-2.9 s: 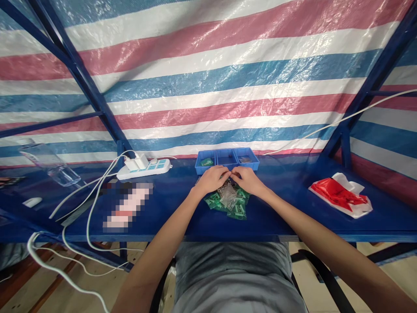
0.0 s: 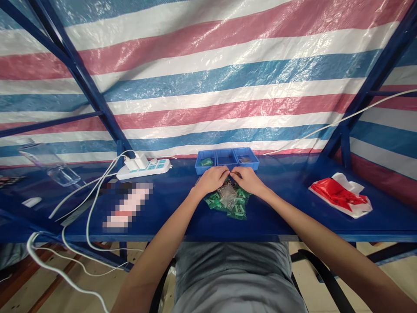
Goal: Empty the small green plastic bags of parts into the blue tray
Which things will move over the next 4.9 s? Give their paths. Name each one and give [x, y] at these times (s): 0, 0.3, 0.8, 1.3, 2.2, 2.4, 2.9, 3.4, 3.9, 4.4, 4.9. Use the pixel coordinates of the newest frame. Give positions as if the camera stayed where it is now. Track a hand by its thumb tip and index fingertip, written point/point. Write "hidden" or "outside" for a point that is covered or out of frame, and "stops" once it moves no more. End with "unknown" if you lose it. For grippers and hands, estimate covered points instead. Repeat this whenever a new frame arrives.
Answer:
right hand: [232, 174]/[234, 180] [232, 174]/[233, 179] [233, 175]/[232, 176] [232, 169]/[234, 168] [237, 169]/[234, 165] [236, 173]/[229, 172] [231, 177]/[228, 179] [234, 178]/[231, 180] stops

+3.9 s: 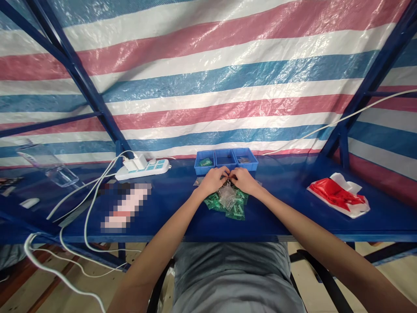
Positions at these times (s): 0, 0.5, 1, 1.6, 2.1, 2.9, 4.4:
left hand: [226, 178]/[231, 175] [228, 176]/[232, 174] [229, 174]/[231, 172] [227, 171]/[231, 173] [229, 172]/[230, 172] [225, 169]/[229, 170] [227, 167]/[225, 176]
right hand: [233, 178]/[229, 180] [234, 174]/[231, 176] [231, 176]/[231, 178] [229, 175]/[231, 180] [228, 171]/[233, 180] [229, 172]/[231, 176] [230, 168]/[230, 170]

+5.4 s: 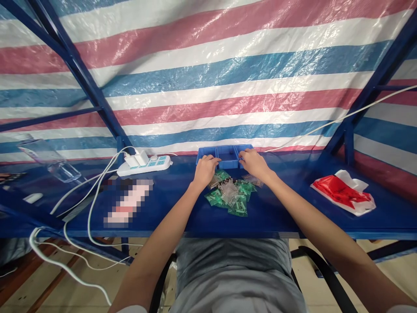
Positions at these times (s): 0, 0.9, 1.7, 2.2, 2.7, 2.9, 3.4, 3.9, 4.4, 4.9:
small green plastic bag: [221, 177] [221, 177] [222, 177] [223, 175] [226, 170] [227, 165] [224, 163] [224, 160] [228, 159] [228, 162]
left hand: [217, 162]/[222, 161] [217, 163]/[222, 161] [220, 173]/[225, 174] [221, 171]/[225, 171] [220, 170]/[229, 164] [221, 173]/[230, 161] [226, 168]/[230, 164] [225, 166]/[225, 155] [225, 160]/[228, 152] [225, 164]/[234, 153]
right hand: [241, 160]/[239, 159] [239, 162]/[237, 159] [225, 179]/[227, 177] [229, 176]/[227, 172] [230, 164]/[229, 161] [232, 159]/[231, 158] [231, 154]/[232, 156] [228, 155]/[232, 162] [230, 164]/[229, 152] [227, 168]/[223, 161]

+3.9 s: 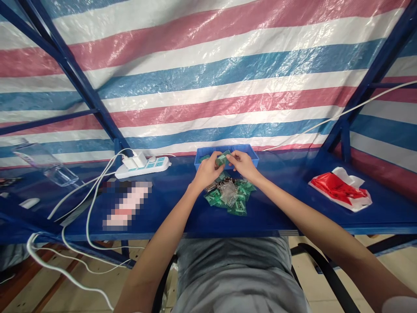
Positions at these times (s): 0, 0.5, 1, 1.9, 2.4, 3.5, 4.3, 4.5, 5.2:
small green plastic bag: [223, 160] [226, 159] [226, 162] [223, 159] [223, 158] [220, 171] hidden hidden hidden
left hand: [223, 166]/[224, 155] [223, 160]/[226, 152] [223, 165]/[232, 153] [225, 162]/[229, 154] [225, 167]/[228, 154] [221, 167]/[224, 166] [220, 173]/[223, 174] stops
right hand: [226, 156]/[230, 162] [228, 164]/[227, 152] [226, 168]/[221, 161] [224, 160]/[225, 163] [226, 156]/[230, 163] [229, 180]/[226, 179] [230, 178]/[226, 182] [230, 179]/[227, 183] [230, 173]/[228, 177]

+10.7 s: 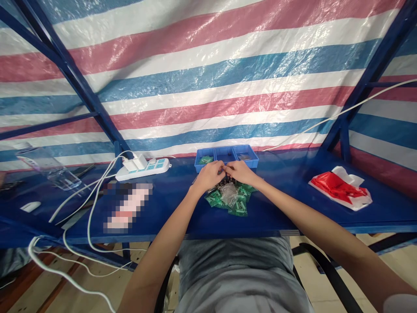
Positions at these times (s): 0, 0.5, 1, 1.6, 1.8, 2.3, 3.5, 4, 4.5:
left hand: [223, 172]/[223, 173] [222, 172]/[222, 172] [222, 171]/[223, 170] [222, 172]/[225, 169] [221, 170]/[225, 170] [223, 170]/[225, 166] [222, 167]/[223, 164] [221, 175]/[223, 174] [222, 174]/[223, 174]
right hand: [224, 168]/[228, 175] [226, 168]/[226, 173] [229, 171]/[226, 174] [226, 169]/[226, 173] [227, 170]/[226, 174] [229, 169]/[225, 170] [229, 155]/[229, 153] [226, 175]/[225, 176] [228, 177]/[226, 180]

